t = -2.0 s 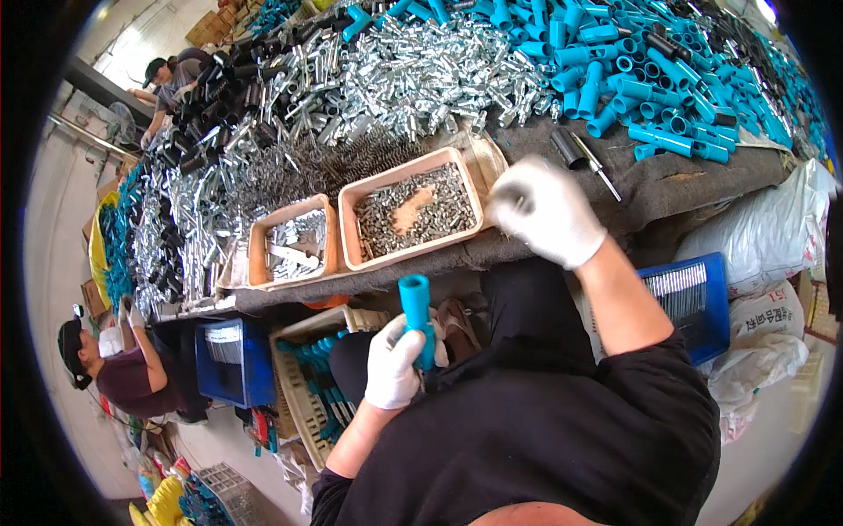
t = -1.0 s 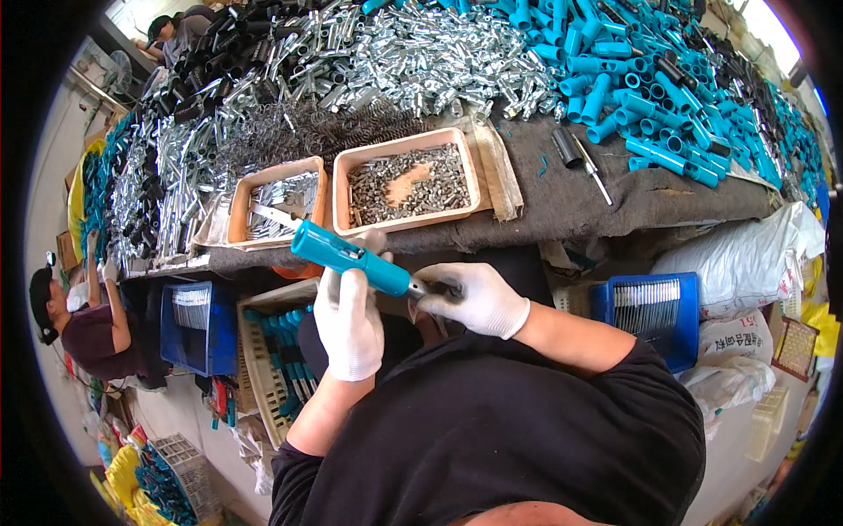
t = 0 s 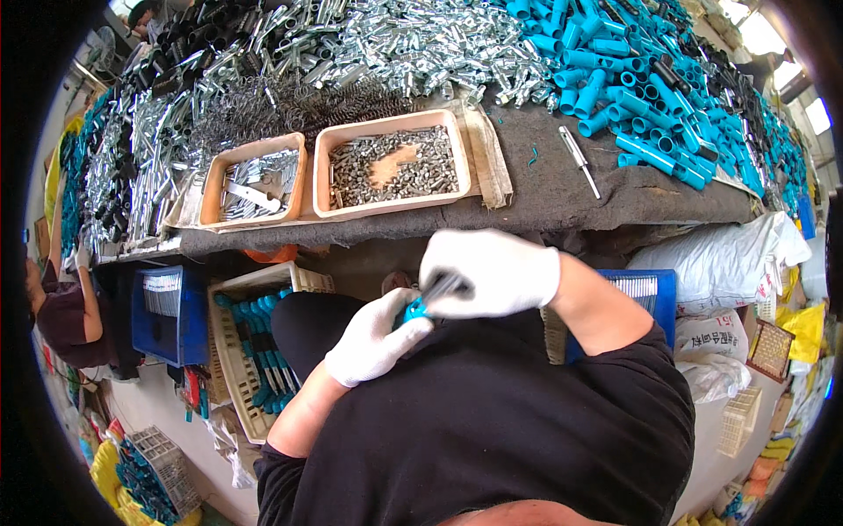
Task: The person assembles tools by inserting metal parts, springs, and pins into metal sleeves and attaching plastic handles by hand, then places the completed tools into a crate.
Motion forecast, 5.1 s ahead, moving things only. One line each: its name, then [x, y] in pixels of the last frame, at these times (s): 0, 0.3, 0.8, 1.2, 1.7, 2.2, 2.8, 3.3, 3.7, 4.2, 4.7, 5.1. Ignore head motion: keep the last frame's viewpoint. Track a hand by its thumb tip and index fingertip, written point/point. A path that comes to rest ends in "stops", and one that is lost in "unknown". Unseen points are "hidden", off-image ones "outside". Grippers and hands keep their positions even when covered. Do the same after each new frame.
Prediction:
teal tubular tool body with steel barrel: [414, 313] [402, 318] [394, 283] [357, 266] [332, 285] [323, 312] [353, 308] [383, 330] [399, 301] [422, 288] [394, 307] [362, 329]
black grip sleeve with white lettering: [444, 287] [424, 282] [397, 275] [359, 259] [330, 278] [321, 308] [354, 301] [389, 328] [415, 295] [427, 278] [412, 287] [387, 305]
dark coil spring: hidden hidden hidden hidden hidden hidden [345, 117] [408, 304] [397, 279] [436, 255] [438, 245] hidden
teal pistol-grip handle: hidden hidden hidden hidden hidden hidden hidden hidden hidden [704, 117] [485, 206] [408, 266]
left hand: [429, 324]/[421, 303] [435, 328]/[420, 293] [424, 291]/[412, 277] [382, 269]/[373, 256] [355, 286]/[349, 276] [349, 316]/[340, 310] [382, 312]/[369, 304] [417, 337]/[413, 307] [434, 319]/[426, 305] [452, 301]/[438, 285] [426, 315]/[415, 295] [397, 340]/[386, 323]
right hand: [437, 297]/[436, 275] [399, 296]/[411, 286] [436, 134]/[432, 129] [360, 86]/[352, 82] [349, 89]/[351, 84] [349, 84]/[347, 82] [370, 91]/[362, 78] [398, 312]/[412, 286] [669, 114]/[661, 100] [704, 137]/[710, 121] [511, 214]/[491, 159] [447, 265]/[387, 228]

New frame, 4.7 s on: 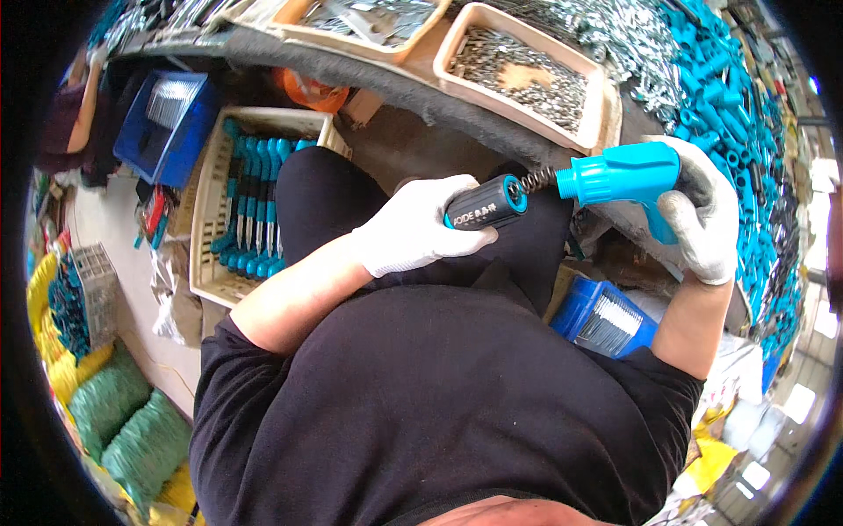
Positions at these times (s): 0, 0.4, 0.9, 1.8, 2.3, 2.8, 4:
teal tubular tool body with steel barrel: [454, 216] [410, 222] [405, 211] [426, 228] [404, 197] [376, 194] [358, 266]
black grip sleeve with white lettering: [485, 205] [449, 210] [440, 194] [462, 219] [433, 187] [401, 188] [427, 242]
teal pistol-grip handle: [630, 178] [539, 184] [518, 155] [509, 216] [477, 234] [497, 157] [513, 217]
left hand: [488, 241]/[481, 214] [452, 253]/[440, 229] [451, 231]/[438, 214] [451, 242]/[455, 215] [435, 219]/[441, 189] [429, 220]/[439, 190] [396, 249]/[412, 219]
right hand: [658, 202]/[652, 144] [578, 208]/[552, 134] [525, 198]/[516, 110] [528, 105]/[476, 121] [515, 206]/[434, 185] [559, 109]/[514, 92] [502, 236]/[493, 204]

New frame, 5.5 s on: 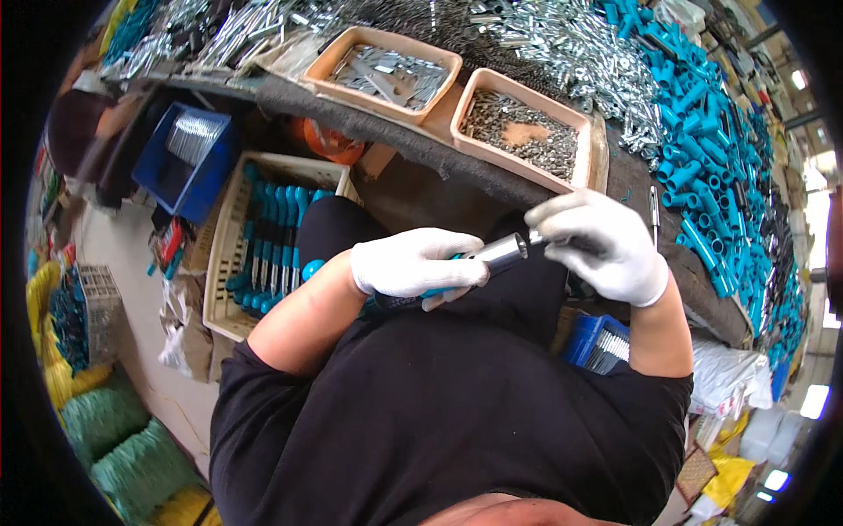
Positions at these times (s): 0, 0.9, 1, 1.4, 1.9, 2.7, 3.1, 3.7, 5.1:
teal tubular tool body with steel barrel: [450, 274] [427, 278] [427, 270] [423, 273] [433, 269] [426, 217] [393, 203] [361, 190] hidden
black grip sleeve with white lettering: [399, 297] hidden hidden hidden hidden hidden hidden [396, 206] hidden
teal pistol-grip handle: [314, 272] [287, 283] [286, 282] [287, 282] [292, 282] [337, 267] [343, 256] [433, 234] hidden
steel nozzle insert: [543, 238] [502, 262] [520, 244] [501, 256] [516, 245] [507, 148] [494, 193] [290, 173] hidden
left hand: [487, 275]/[469, 289] [464, 292]/[450, 271] [462, 287]/[450, 265] [460, 289]/[448, 268] [467, 286]/[456, 267] [462, 226]/[447, 208] [481, 232]/[491, 214] [330, 162]/[353, 170] [474, 271]/[491, 230]
right hand: [549, 253]/[541, 233] [504, 259]/[496, 244] [506, 248]/[499, 235] [504, 259]/[495, 237] [514, 255]/[508, 240] [477, 166]/[492, 156] [406, 226]/[444, 238] [441, 252]/[442, 210] [442, 247]/[440, 233]

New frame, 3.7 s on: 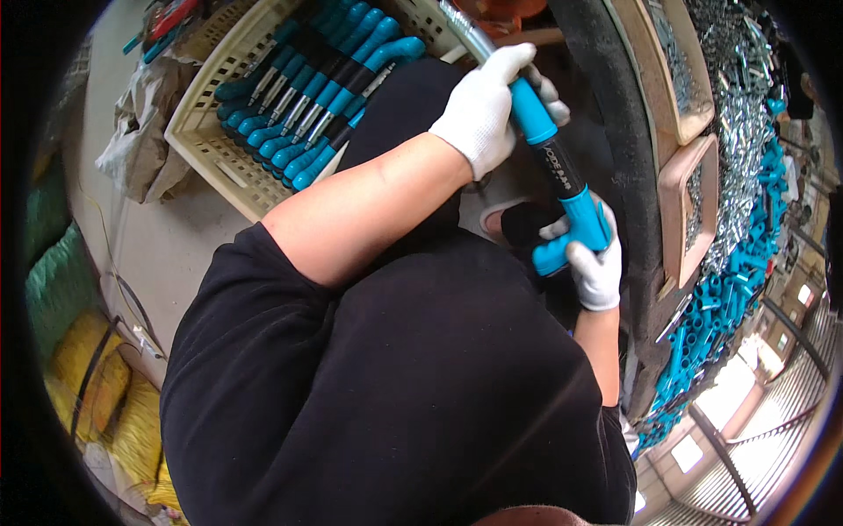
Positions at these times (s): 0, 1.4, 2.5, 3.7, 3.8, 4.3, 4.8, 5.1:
teal tubular tool body with steel barrel: [529, 109] hidden [544, 206] [351, 124] [357, 122] [355, 122] [355, 115] [346, 117]
black grip sleeve with white lettering: [558, 166] hidden hidden [377, 101] [382, 103] [378, 100] [380, 95] [369, 99]
teal pistol-grip handle: [580, 234] hidden [565, 243] [422, 68] [422, 69] [416, 70] [412, 68] [405, 73]
steel nozzle insert: [448, 8] hidden hidden hidden hidden [328, 145] [313, 144] [304, 149]
left hand: [528, 49]/[541, 81] [534, 248]/[575, 224] [559, 188]/[561, 171] [357, 130]/[355, 128] [363, 132]/[358, 130] [356, 150]/[355, 153] [355, 150]/[345, 143] [350, 157]/[339, 156]
right hand: [566, 249]/[578, 196] [507, 191]/[514, 176] [565, 266]/[567, 246] [471, 131]/[470, 112] [467, 134]/[464, 113] [430, 65]/[420, 34] [419, 60]/[402, 36] [417, 70]/[408, 33]

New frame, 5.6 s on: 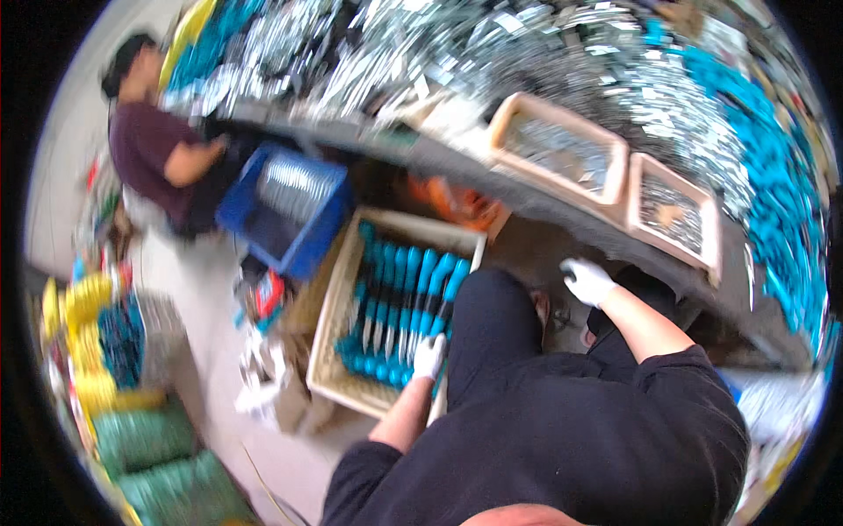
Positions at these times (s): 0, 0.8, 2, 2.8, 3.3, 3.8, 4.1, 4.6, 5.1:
second black grip sleeve: hidden hidden hidden [605, 51] [633, 94] stops
steel firing pin with thin rod: hidden hidden hidden hidden hidden hidden [745, 215] [723, 259] [716, 259]
left hand: [442, 337]/[439, 338] [436, 375]/[436, 374] [572, 120]/[554, 94] [575, 133]/[569, 130] [576, 132]/[571, 131] [575, 128]/[569, 129] [571, 129]/[565, 128] [613, 69]/[607, 70] [596, 77]/[590, 77]
right hand: [564, 279]/[561, 267] [726, 288]/[726, 271] [735, 252]/[734, 245] [605, 54]/[611, 54] [616, 61]/[619, 57] [671, 45]/[670, 48] [748, 209]/[748, 209] [729, 279]/[732, 273] [722, 282]/[726, 279]

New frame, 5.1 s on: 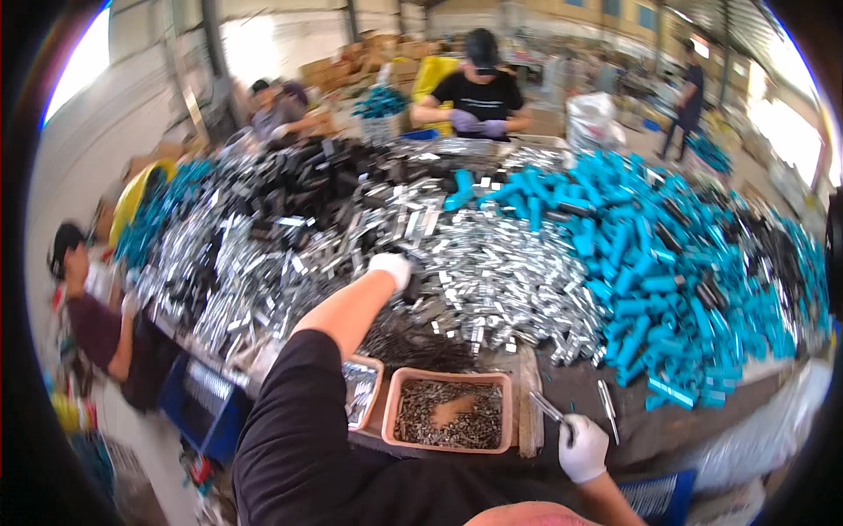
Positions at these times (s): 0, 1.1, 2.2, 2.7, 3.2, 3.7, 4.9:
steel firing pin with thin rod: [549, 409] [559, 389] [401, 444] [394, 459] [420, 471] [402, 461] hidden
slotted steel sleeve: hidden [363, 448] [343, 410] [368, 439] [397, 451] [404, 435] [335, 367]
left hand: [401, 273]/[400, 272] [384, 454]/[395, 444] [329, 404]/[343, 394] [361, 437]/[378, 422] [396, 468]/[412, 445] [392, 442]/[412, 425] [336, 372]/[347, 357]
right hand: [565, 427]/[568, 423] [564, 414]/[561, 412] [423, 482]/[419, 480] [417, 485]/[411, 487] [425, 490]/[422, 490] [402, 483]/[405, 477] [638, 502]/[641, 499]

